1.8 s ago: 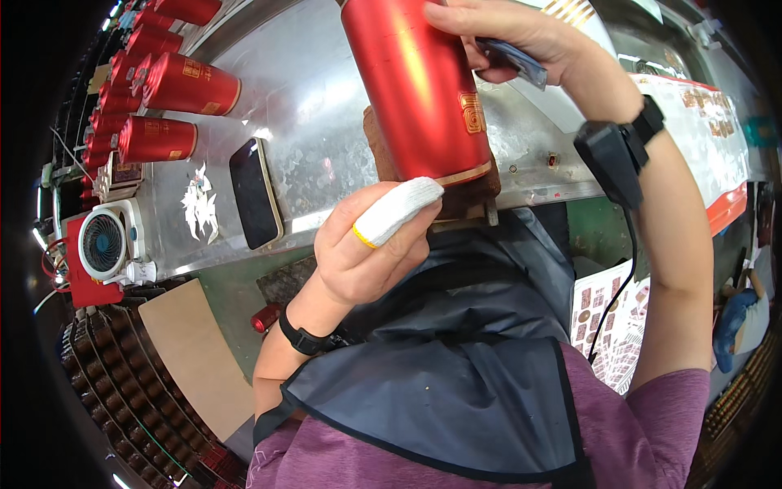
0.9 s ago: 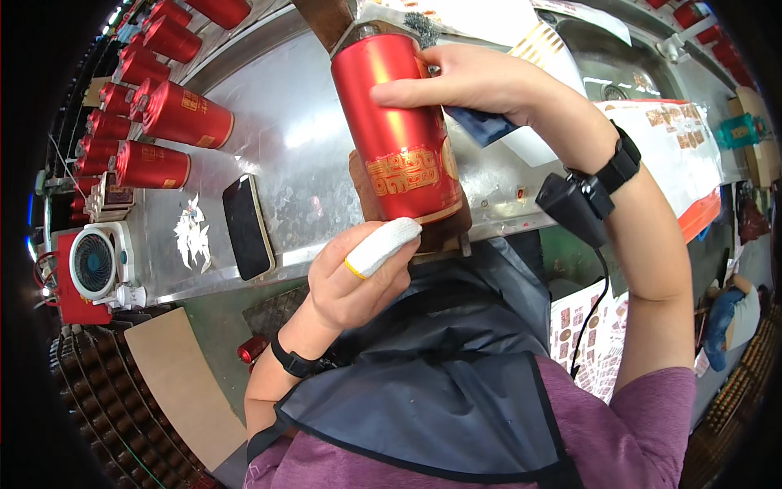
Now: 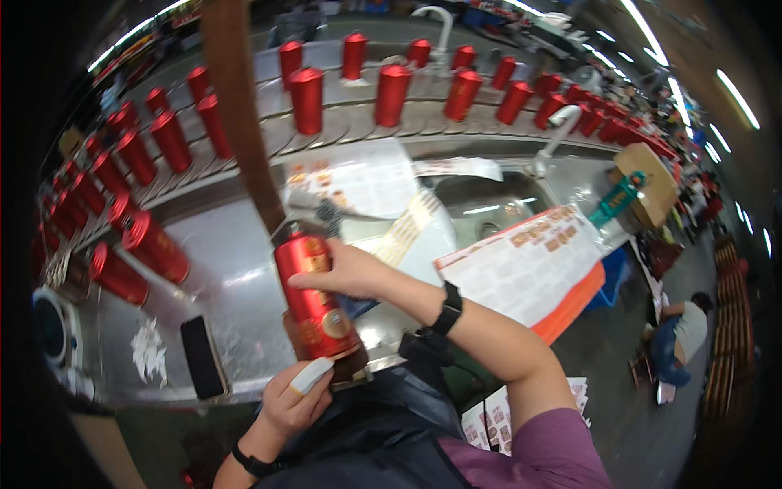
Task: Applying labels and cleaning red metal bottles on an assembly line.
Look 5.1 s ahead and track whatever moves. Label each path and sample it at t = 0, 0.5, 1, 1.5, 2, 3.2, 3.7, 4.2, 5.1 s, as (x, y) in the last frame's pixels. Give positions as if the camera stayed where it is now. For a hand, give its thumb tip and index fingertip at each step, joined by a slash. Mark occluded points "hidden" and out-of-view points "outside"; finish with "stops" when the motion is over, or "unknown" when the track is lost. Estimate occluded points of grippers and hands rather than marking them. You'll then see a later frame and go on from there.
dark blue squeegee card: (357, 304) (461, 185) (476, 153) (480, 157) (394, 306) (370, 301) (364, 306) (505, 192) (376, 284)
right hand: (297, 283)/(321, 256) (445, 164)/(461, 149) (472, 136)/(495, 122) (465, 140)/(476, 135) (347, 305)/(331, 280) (313, 284)/(329, 258) (305, 286)/(311, 263) (497, 157)/(494, 161) (331, 267)/(319, 261)

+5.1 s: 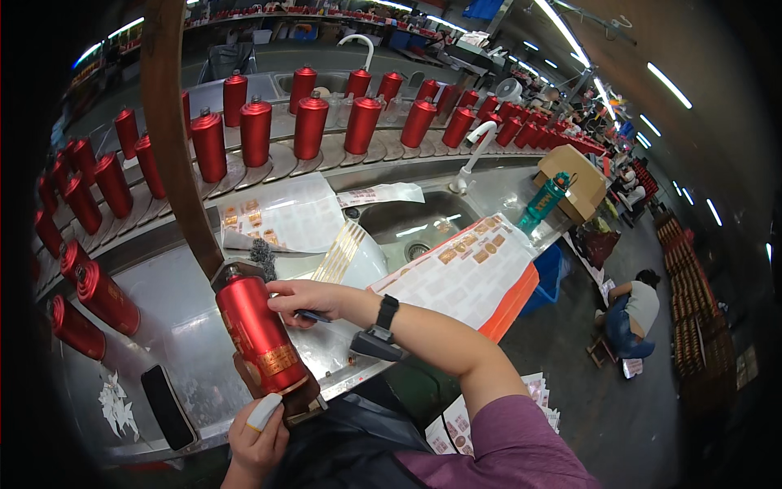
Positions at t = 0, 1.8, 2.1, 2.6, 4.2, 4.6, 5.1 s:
dark blue squeegee card: (313, 317) (312, 329) (313, 326) (309, 331) (301, 312) (298, 329) (299, 320)
left hand: (278, 421)/(279, 408) (285, 427)/(281, 409) (292, 419)/(293, 402) (275, 419)/(282, 403) (275, 419)/(289, 404) (275, 418)/(288, 403) (277, 417)/(293, 399)
right hand: (269, 305)/(257, 301) (255, 323)/(255, 319) (254, 325)/(255, 304) (245, 327)/(255, 306) (244, 315)/(247, 314) (233, 324)/(242, 318) (244, 312)/(259, 321)

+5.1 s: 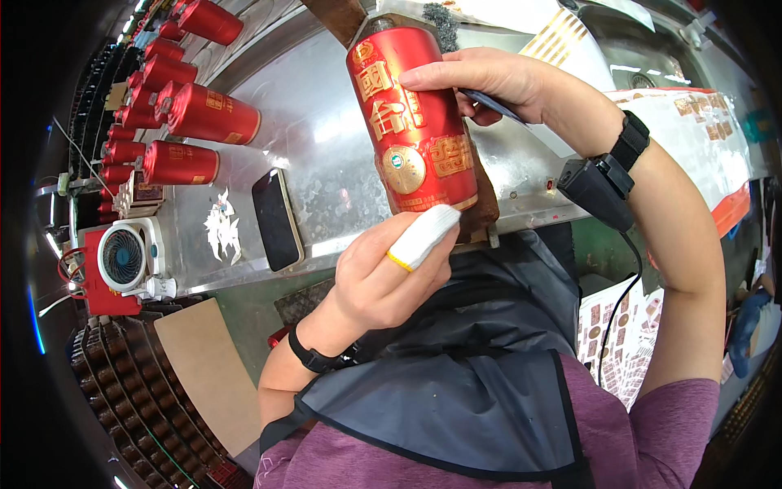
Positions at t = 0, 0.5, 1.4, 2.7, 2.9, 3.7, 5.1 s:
dark blue squeegee card: (492, 105) (496, 113) (492, 106) (532, 183) (549, 184) (509, 158) (503, 156)
left hand: (417, 246)/(451, 228) (416, 253)/(439, 232) (425, 249)/(455, 229) (439, 205)/(416, 140) (432, 213)/(395, 151) (448, 255)/(447, 240) (445, 245)/(454, 229)
right hand: (398, 81)/(425, 100) (412, 86)/(420, 101) (399, 60)/(412, 84) (521, 186)/(518, 157) (540, 184)/(537, 159) (424, 112)/(437, 83) (419, 117)/(434, 89)

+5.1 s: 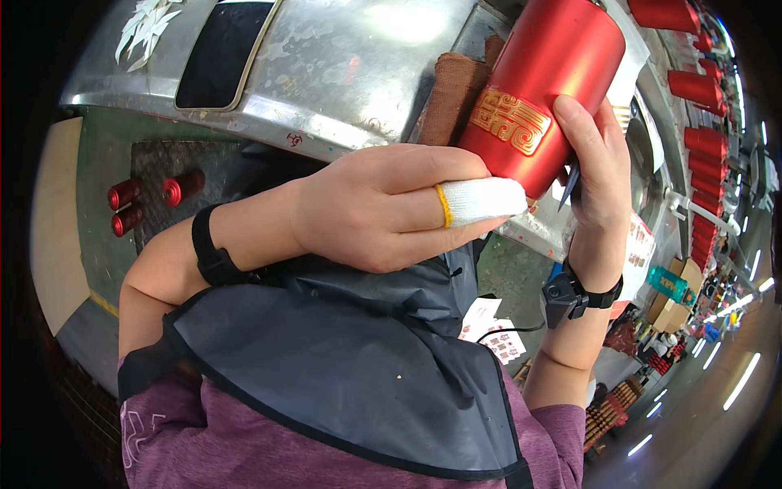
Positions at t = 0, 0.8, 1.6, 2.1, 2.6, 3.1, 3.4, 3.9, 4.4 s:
red metal bottle with gold lettering: (541, 92) (543, 94) (537, 85) (525, 74) (467, 57) (400, 52) (375, 53) (464, 65) (540, 97)
dark blue squeegee card: (569, 186) (606, 153) (545, 142) (624, 257) (629, 299) (625, 276) (626, 279) (648, 295) hidden
small gold square decal: hidden hidden hidden hidden hidden hidden (635, 265) (630, 257) (597, 215)
left hand: (451, 211)/(492, 211) (413, 201)/(455, 198) (417, 192)/(475, 203) (446, 173)/(507, 163) (411, 150)/(395, 44) (358, 155)/(329, 47) (337, 156)/(302, 51) (416, 180)/(401, 50) (450, 177)/(510, 89)
right hand: (558, 96)/(553, 74) (596, 72)/(553, 60) (534, 45)/(548, 28) (636, 211)/(626, 193) (644, 282)/(637, 284) (637, 258)/(636, 270) (634, 264)/(636, 274) (675, 275)/(676, 275) (596, 240)/(609, 220)

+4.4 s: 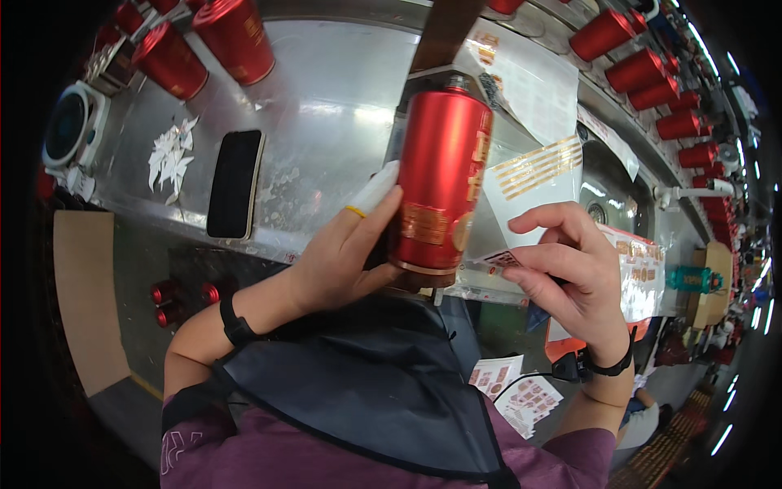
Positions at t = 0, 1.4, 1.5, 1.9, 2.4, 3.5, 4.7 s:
dark blue squeegee card: hidden (501, 232) (501, 230) (508, 218) (491, 241) (502, 222) (467, 240)
small gold square decal: (501, 258) (468, 154) (465, 150) (463, 145) (463, 149) (454, 149) (457, 146)
left hand: (397, 263)/(404, 190) (448, 170)/(408, 96) (449, 153)/(408, 93) (448, 133)/(406, 94) (459, 155)/(440, 109) (456, 171)/(432, 116) (459, 169)/(437, 114)
right hand: (511, 278)/(511, 258) (466, 173)/(482, 167) (464, 171)/(483, 168) (474, 151)/(486, 142) (455, 180)/(477, 135) (517, 192)/(504, 173) (471, 231)/(482, 209)

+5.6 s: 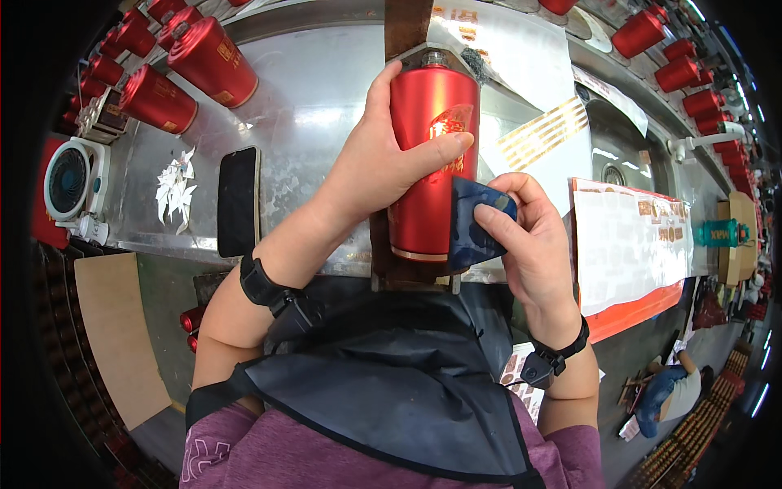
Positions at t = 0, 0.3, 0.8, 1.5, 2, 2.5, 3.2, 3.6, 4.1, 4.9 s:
dark blue squeegee card: (479, 222) (479, 222) (478, 222) (477, 218) (475, 219) (477, 222) (534, 198) (501, 202) (499, 206) (514, 194)
left hand: (467, 143)/(400, 75) (462, 152)/(395, 78) (461, 148)/(399, 77) (469, 146)/(420, 77) (473, 158)/(414, 81) (437, 106)/(411, 78) (423, 136)/(412, 96) (436, 123)/(401, 77) (442, 128)/(401, 80) (439, 137)/(402, 84)
right hand: (481, 213)/(491, 185) (479, 212)/(489, 188) (478, 211)/(488, 186) (479, 206)/(493, 182) (476, 209)/(491, 186) (476, 210)/(491, 186) (548, 158)/(523, 159) (471, 128)/(473, 114) (449, 154)/(472, 111) (467, 133)/(474, 110)

